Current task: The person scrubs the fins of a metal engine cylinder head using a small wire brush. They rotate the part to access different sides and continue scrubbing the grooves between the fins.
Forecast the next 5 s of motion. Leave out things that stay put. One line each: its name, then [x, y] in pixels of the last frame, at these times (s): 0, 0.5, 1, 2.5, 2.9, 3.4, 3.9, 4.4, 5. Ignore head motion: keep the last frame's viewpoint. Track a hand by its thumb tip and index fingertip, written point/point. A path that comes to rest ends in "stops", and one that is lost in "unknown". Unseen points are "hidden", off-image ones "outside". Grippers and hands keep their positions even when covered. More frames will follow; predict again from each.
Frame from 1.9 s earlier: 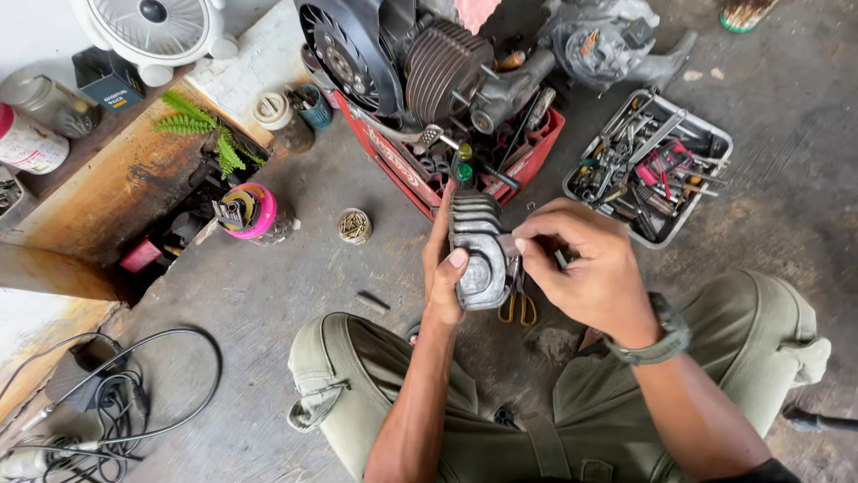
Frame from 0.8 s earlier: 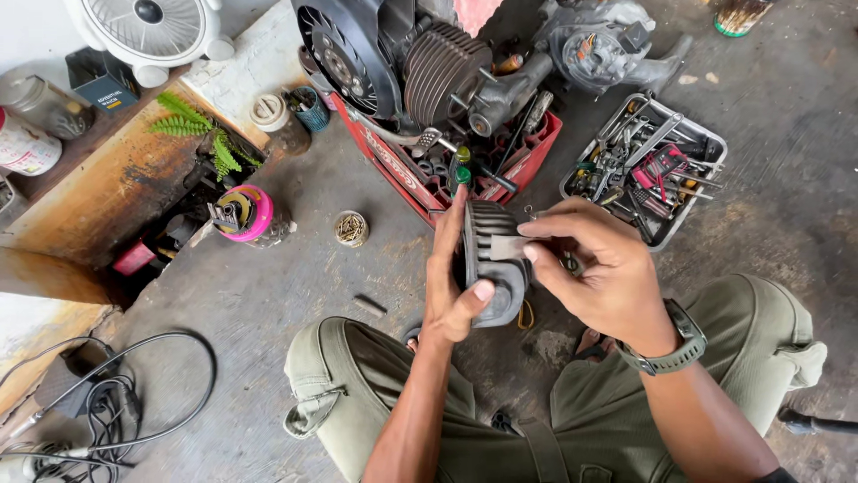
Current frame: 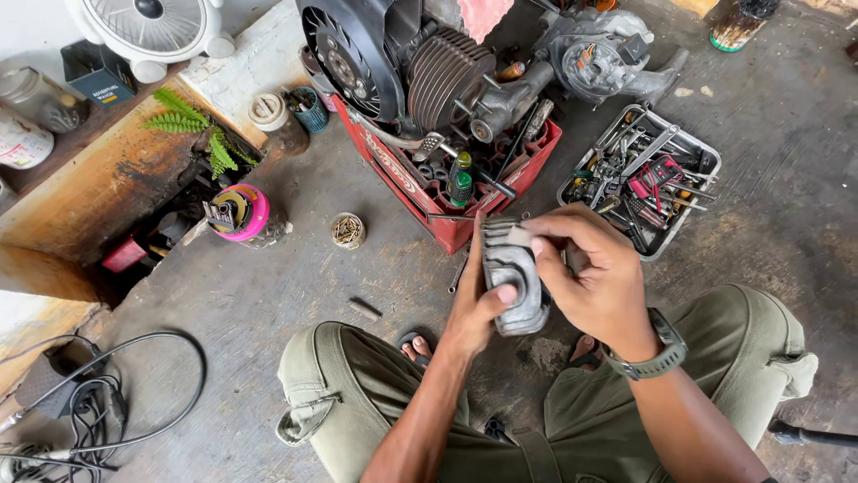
small flat grey abrasive scrubber: [523, 237] [516, 266] [515, 262] [514, 278] [513, 275] [518, 276] [520, 278] [519, 277] [511, 276]
left hand: [513, 298]/[479, 216] [522, 314]/[473, 202] [520, 316]/[470, 198] [515, 310]/[473, 204] stops
right hand: [540, 237]/[529, 226] [531, 269]/[518, 254] [528, 255]/[523, 249] [523, 269]/[515, 270] [521, 265]/[516, 269] [525, 266]/[515, 270] [531, 270]/[521, 275] [528, 271]/[522, 276] [520, 266]/[514, 275]

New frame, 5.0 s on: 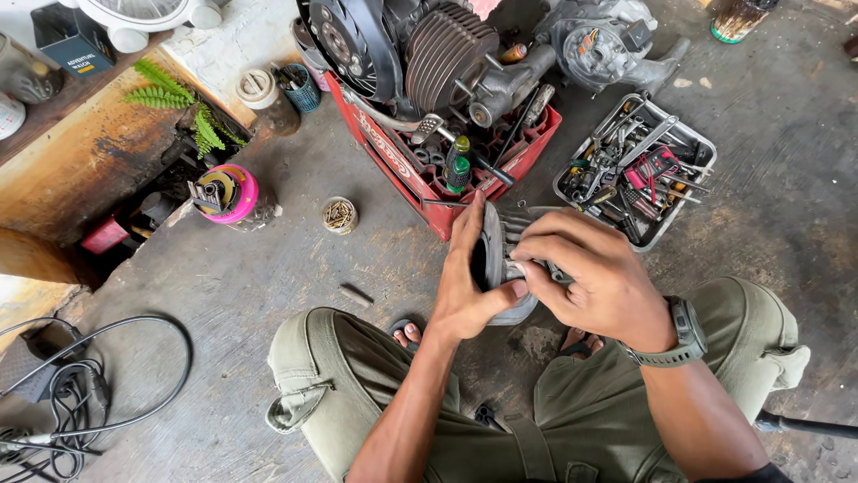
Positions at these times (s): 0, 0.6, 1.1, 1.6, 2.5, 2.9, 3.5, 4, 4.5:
small flat grey abrasive scrubber: [515, 264] [521, 263] [519, 265] [523, 262] [532, 268] [524, 268] [529, 266] [535, 267] [543, 255]
left hand: [518, 295]/[479, 192] [520, 294]/[477, 190] [521, 291]/[476, 189] [523, 288]/[460, 186] stops
right hand: [525, 254]/[518, 262] [529, 254]/[523, 259] [530, 256]/[523, 264] [529, 262]/[525, 261] [538, 263]/[526, 265] [535, 262]/[525, 265] [532, 262]/[527, 263] [534, 265]/[529, 266] [541, 258]/[534, 250]

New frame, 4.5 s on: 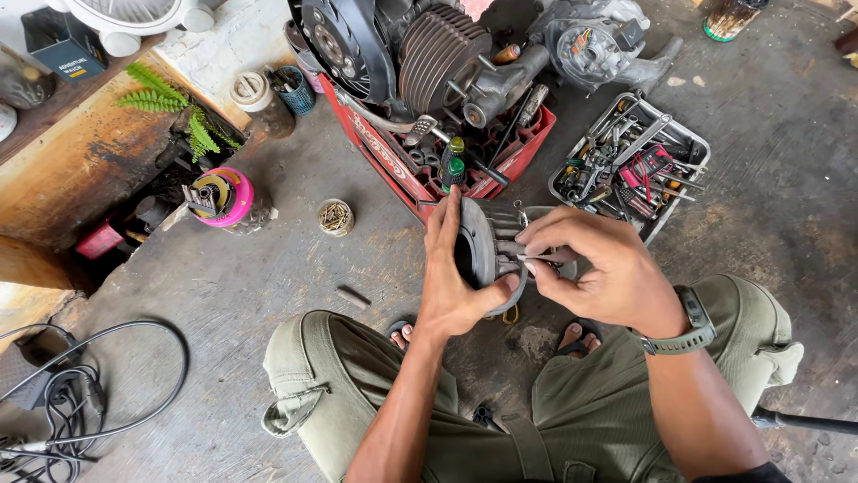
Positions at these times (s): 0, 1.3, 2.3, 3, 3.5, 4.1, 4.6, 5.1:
finned metal cylinder head: [488, 254] [483, 253] [483, 252] [483, 251] [493, 257] [481, 254] [468, 251] [468, 252]
small flat grey abrasive scrubber: [535, 256] [524, 263] [517, 274] [519, 270] [559, 246] [550, 247] [489, 258] [484, 249]
left hand: [513, 291]/[453, 186] [510, 289]/[445, 183] [516, 296]/[450, 182] [515, 297]/[450, 183] [493, 296]/[451, 180] [466, 261]/[436, 184] [455, 232]/[430, 200] [458, 232]/[427, 202]
right hand: [533, 260]/[526, 252] [527, 260]/[516, 263] [531, 268]/[510, 266] [529, 269]/[514, 265] [569, 253]/[560, 243] [556, 255]/[554, 237] [511, 279]/[485, 265] [508, 265]/[480, 257]

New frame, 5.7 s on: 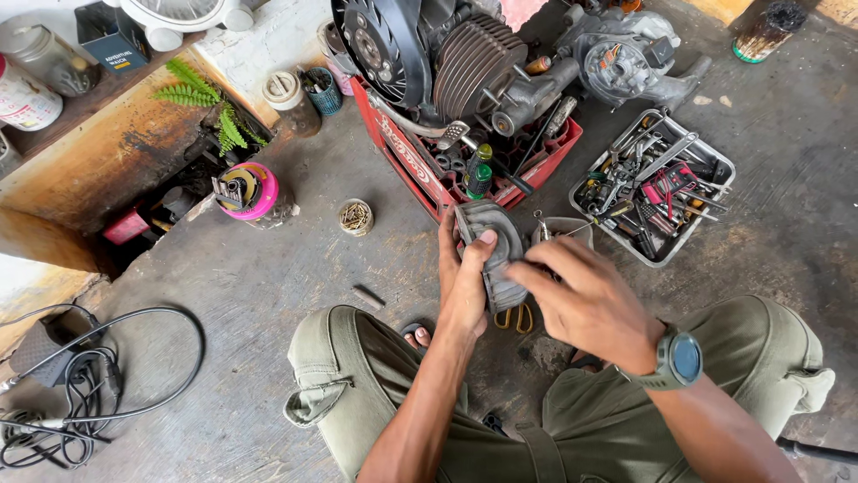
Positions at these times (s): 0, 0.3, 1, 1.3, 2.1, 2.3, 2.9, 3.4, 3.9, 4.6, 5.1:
small flat grey abrasive scrubber: [503, 271] [514, 256] [504, 270] [506, 273] [516, 278] [516, 278] [512, 284] [519, 269] [515, 279] [525, 275] [537, 266]
left hand: [491, 232]/[455, 202] [491, 231]/[451, 206] [491, 225]/[449, 201] [494, 231]/[456, 205] [492, 238]/[437, 201] [505, 244]/[432, 193] [501, 244]/[427, 198] [499, 243]/[427, 200] [497, 245]/[430, 200] [501, 250]/[436, 190] [505, 261]/[443, 182]
right hand: [545, 277]/[501, 269] [543, 259]/[512, 257] [546, 279]/[508, 278] [527, 282]/[503, 275] [529, 286]/[522, 260] [528, 285]/[518, 260] [521, 284]/[515, 278] [533, 265]/[529, 263] [527, 280]/[521, 285] [534, 272]/[534, 280] [541, 268]/[543, 261]

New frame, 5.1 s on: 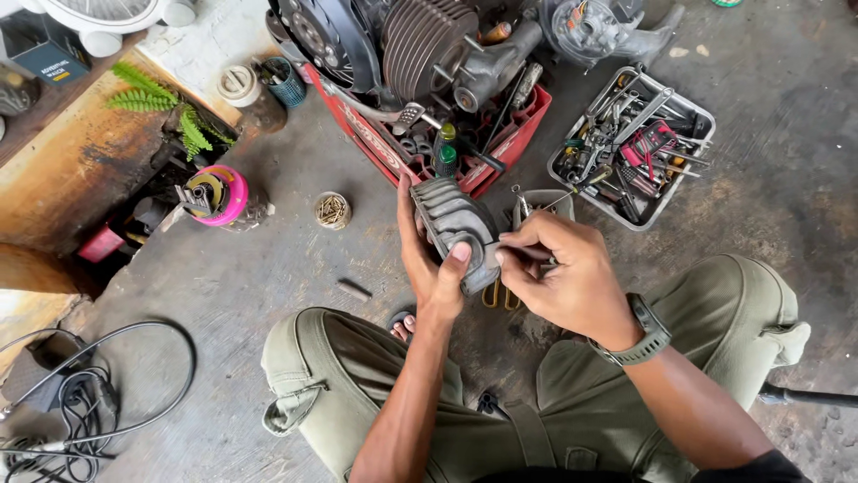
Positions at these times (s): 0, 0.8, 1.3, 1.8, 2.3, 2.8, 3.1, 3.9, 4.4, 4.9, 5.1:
finned metal cylinder head: [459, 233] [465, 239] [475, 243] [490, 248] [487, 247] [488, 248] stops
small flat grey abrasive scrubber: [497, 251] [500, 266] [508, 254] [502, 249] [502, 252] [501, 250] [510, 247] [506, 255] [513, 256] [521, 253] [505, 254]
left hand: [465, 249]/[397, 171] [468, 263]/[414, 172] [487, 275]/[428, 173] [514, 288]/[460, 180] [518, 288]/[455, 179] [517, 294]/[457, 180] [522, 297]/[465, 181] [514, 299]/[462, 178] stops
right hand: [503, 253]/[502, 246] [511, 271]/[508, 264] [519, 260]/[520, 259] [516, 250]/[517, 247] [513, 254]/[506, 256] [515, 248]/[500, 249] [523, 243]/[508, 237] [517, 247]/[499, 246] [524, 247]/[501, 249] [531, 248]/[509, 249] [520, 247]/[495, 246]

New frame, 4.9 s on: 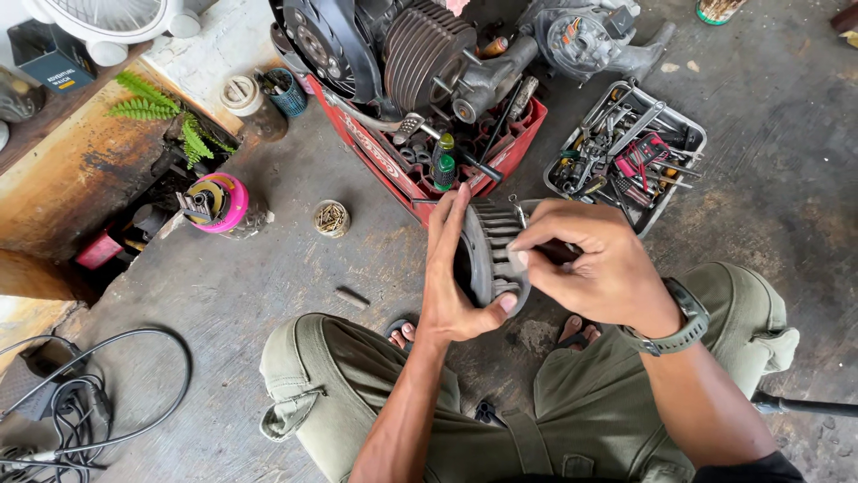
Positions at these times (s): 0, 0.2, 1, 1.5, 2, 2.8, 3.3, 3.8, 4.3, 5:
right hand: [527, 252]/[505, 253] [516, 252]/[492, 250] [532, 256]/[514, 251] [534, 242]/[517, 233] [532, 247]/[523, 244] [520, 243]/[518, 242] [525, 244]/[516, 240] [520, 249]/[515, 245] [520, 250]/[512, 246] [529, 250]/[521, 246]

